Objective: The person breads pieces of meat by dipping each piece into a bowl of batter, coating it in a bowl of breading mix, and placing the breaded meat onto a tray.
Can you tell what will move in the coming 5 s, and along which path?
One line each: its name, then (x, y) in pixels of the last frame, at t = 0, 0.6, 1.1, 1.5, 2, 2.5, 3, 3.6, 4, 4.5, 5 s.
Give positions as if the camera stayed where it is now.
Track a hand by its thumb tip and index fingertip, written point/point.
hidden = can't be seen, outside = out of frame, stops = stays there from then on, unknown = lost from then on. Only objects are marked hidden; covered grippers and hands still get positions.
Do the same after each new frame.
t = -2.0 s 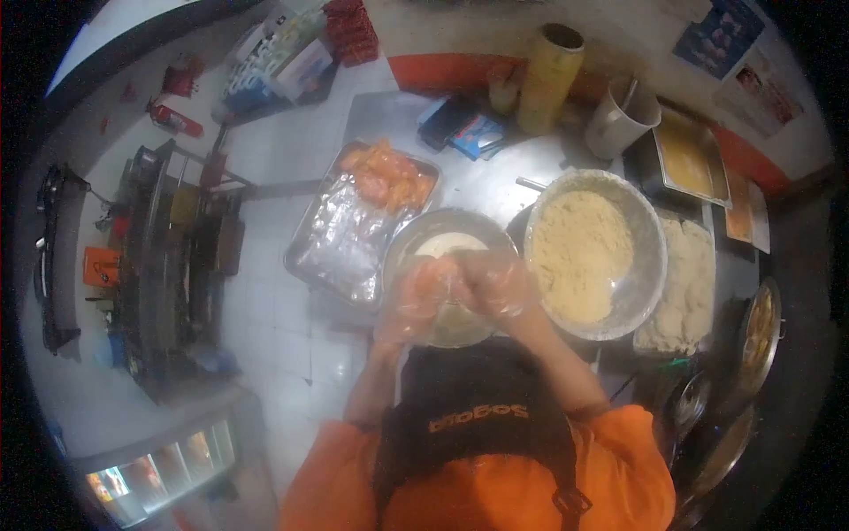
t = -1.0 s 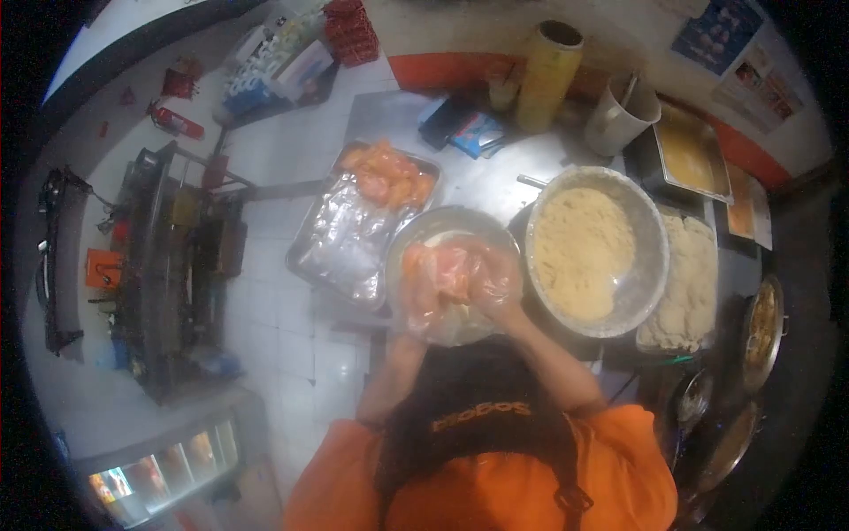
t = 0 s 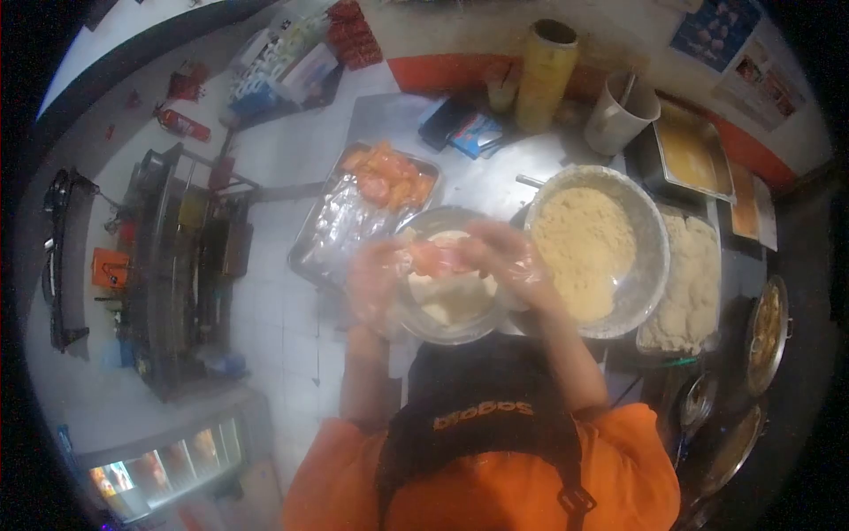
chicken fillet piece: (439, 258) (444, 259) (461, 294) (450, 283) (447, 265) (452, 282) (608, 217) hidden hidden hidden hidden
left hand: (404, 259)/(398, 245) (436, 264)/(438, 254) (442, 280)/(436, 272) (441, 278)/(439, 267) (420, 260)/(411, 247) (426, 260)/(420, 250) (581, 237)/(578, 227) (563, 250)/(563, 244) (567, 267)/(567, 253) (556, 233)/(562, 213) (551, 251)/(556, 234)
right hand: (475, 250)/(471, 233) (617, 244)/(617, 229) (643, 240)/(643, 226) (609, 244)/(599, 204) (573, 263)/(571, 216) (580, 253)/(579, 238) (607, 272)/(616, 259) (590, 270)/(598, 272) (601, 233)/(604, 212) (602, 232)/(609, 223) (591, 302)/(604, 281)

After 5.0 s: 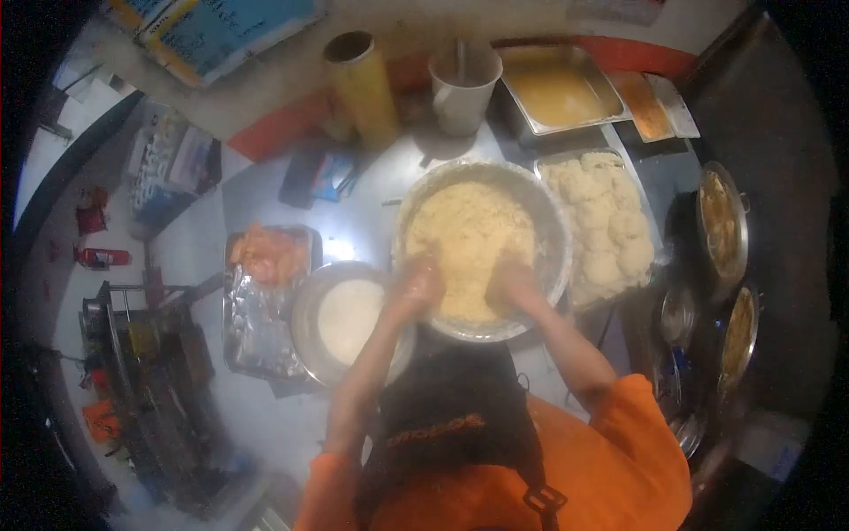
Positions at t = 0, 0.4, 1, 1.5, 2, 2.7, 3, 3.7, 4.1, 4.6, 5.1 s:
chicken fillet piece: hidden hidden (483, 250) (514, 221) (588, 189) hidden hidden hidden hidden hidden hidden
chicken fillet piece: hidden hidden hidden hidden hidden hidden (260, 278) (330, 326) (318, 333) (347, 328) (349, 323)
left hand: (432, 268)/(433, 246) (445, 274)/(444, 252) (424, 282)/(434, 239) (412, 277)/(420, 235) (391, 283)/(384, 240) (257, 281)/(255, 268) (264, 274)/(264, 273) (311, 324)/(303, 313) (324, 331)/(323, 326) (341, 326)/(335, 330) (344, 337)/(341, 324)
right hand: (502, 292)/(508, 265) (485, 283)/(493, 272) (477, 247)/(492, 243) (548, 204)/(546, 192) (617, 185)/(630, 192) (597, 178)/(624, 162) (619, 213)/(638, 197) (334, 336)/(330, 316) (372, 305)/(371, 269) (419, 261)/(426, 228) (458, 262)/(444, 237)

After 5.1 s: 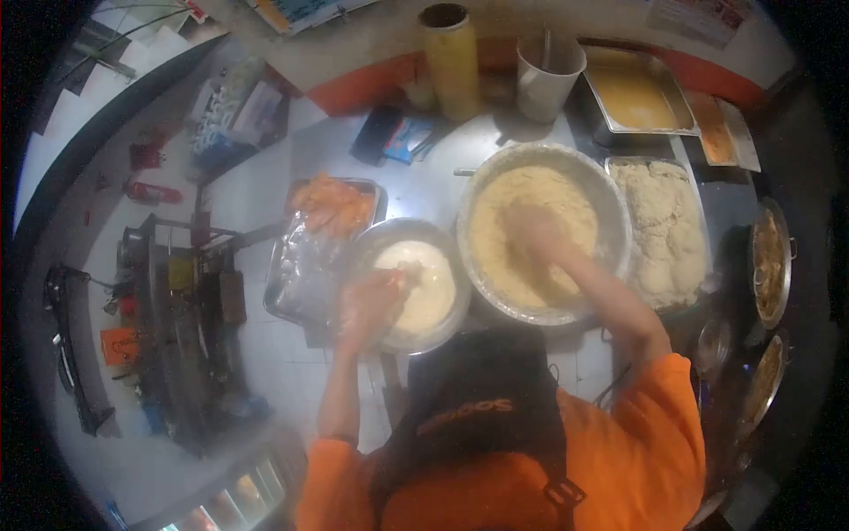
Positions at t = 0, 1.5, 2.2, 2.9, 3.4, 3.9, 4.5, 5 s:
chicken fillet piece: (407, 276) hidden hidden hidden hidden hidden (551, 222) (658, 228)
left hand: (400, 289)/(398, 277) (487, 227)/(487, 225) (488, 237)/(495, 206) (482, 246)/(474, 212) (485, 243)/(474, 210) (482, 241)/(484, 211) (488, 238)/(485, 218) (372, 259)/(354, 238)
right hand: (522, 240)/(512, 213) (538, 249)/(544, 247) (537, 225)/(545, 220) (544, 268)/(556, 248) (527, 268)/(537, 261) (528, 226)/(521, 197) (539, 218)/(556, 213) (672, 225)/(675, 226)

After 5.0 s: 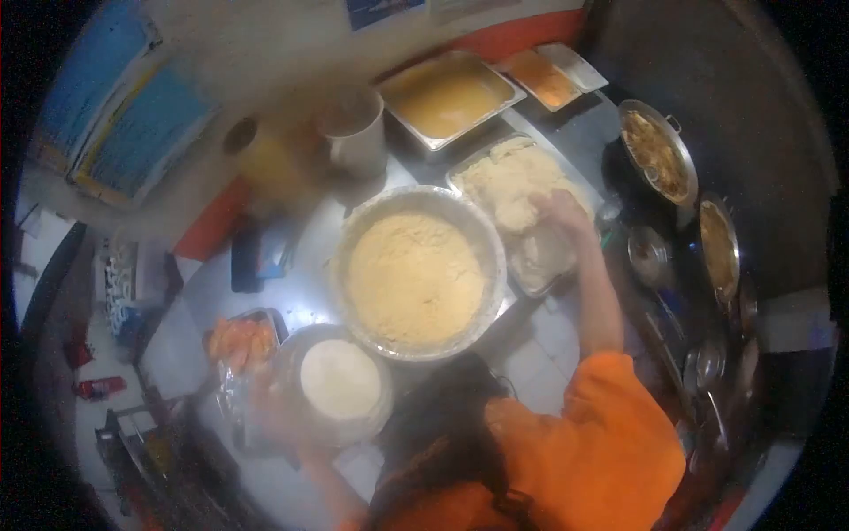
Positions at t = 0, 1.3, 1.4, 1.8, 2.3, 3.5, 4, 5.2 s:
chicken fillet piece: hidden hidden hidden hidden (259, 436) (289, 439) (295, 445) (301, 403)
left hand: (281, 385)/(261, 373) outside/(301, 527) outside outside (278, 439)/(257, 432) (306, 453)/(289, 431) (299, 455)/(283, 444) (303, 406)/(299, 397)
right hand: (528, 200)/(535, 196) (237, 395)/(219, 401) (242, 396)/(228, 406) (261, 452)/(242, 449) (258, 488)/(235, 471) (277, 453)/(249, 426) (287, 462)/(261, 439) (390, 303)/(383, 286)

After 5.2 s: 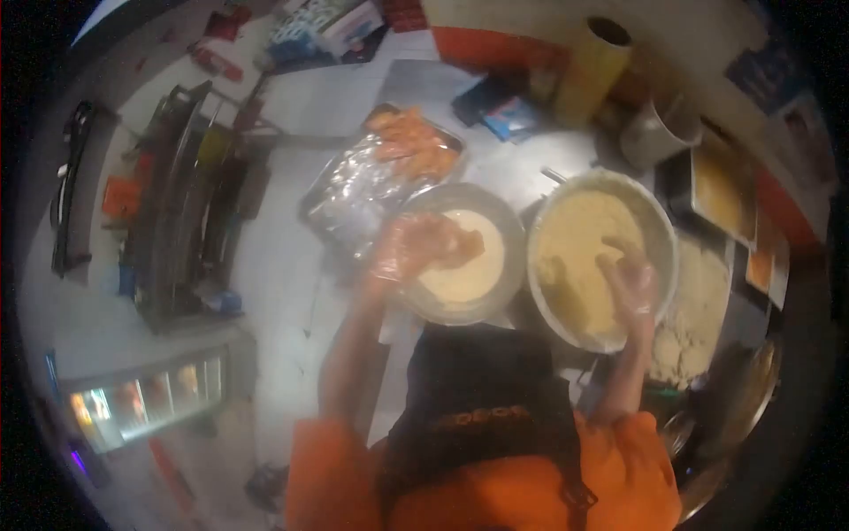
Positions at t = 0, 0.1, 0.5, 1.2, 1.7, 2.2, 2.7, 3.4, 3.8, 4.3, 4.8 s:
chicken fillet piece: (462, 247) (475, 239) (468, 263) (463, 252) (471, 250) (599, 246) hidden hidden hidden hidden hidden
left hand: (461, 251)/(463, 241) (461, 241)/(458, 228) (463, 271)/(468, 260) (452, 251)/(452, 236) (472, 240)/(467, 225) (570, 246)/(569, 243) (563, 239)/(569, 222) (558, 247)/(574, 218) (560, 246)/(565, 213) (559, 253)/(570, 223) (558, 249)/(571, 221)
right hand: (607, 267)/(612, 250) (622, 266)/(627, 253) (619, 274)/(626, 256) (586, 258)/(588, 237) (579, 253)/(583, 225) (616, 280)/(620, 272) (597, 270)/(600, 270) (595, 249)/(617, 245) (611, 250)/(624, 235) (593, 295)/(605, 290) (591, 271)/(600, 258)

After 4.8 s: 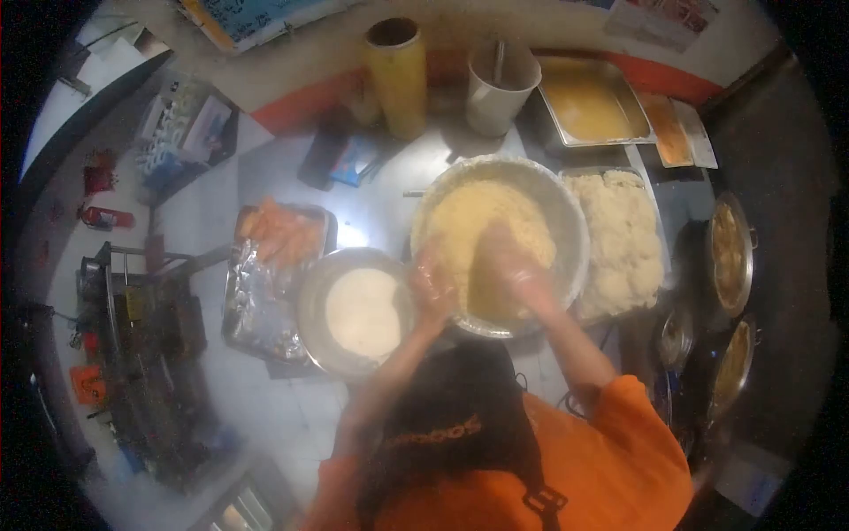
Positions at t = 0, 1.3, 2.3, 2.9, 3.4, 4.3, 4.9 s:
chicken fillet piece: hidden hidden hidden hidden (337, 306) (333, 323) (315, 322)
left hand: (439, 270)/(436, 238) (396, 242)/(386, 217) (257, 265)/(252, 256) (267, 271)/(271, 266) (342, 315)/(329, 305) (327, 335)/(322, 325) (327, 318)/(325, 306)
right hand: (485, 269)/(489, 251) (633, 259)/(635, 244) (649, 240)/(670, 233) (605, 246)/(614, 229) (276, 360)/(271, 350) (295, 336)/(292, 325) (471, 248)/(470, 231)

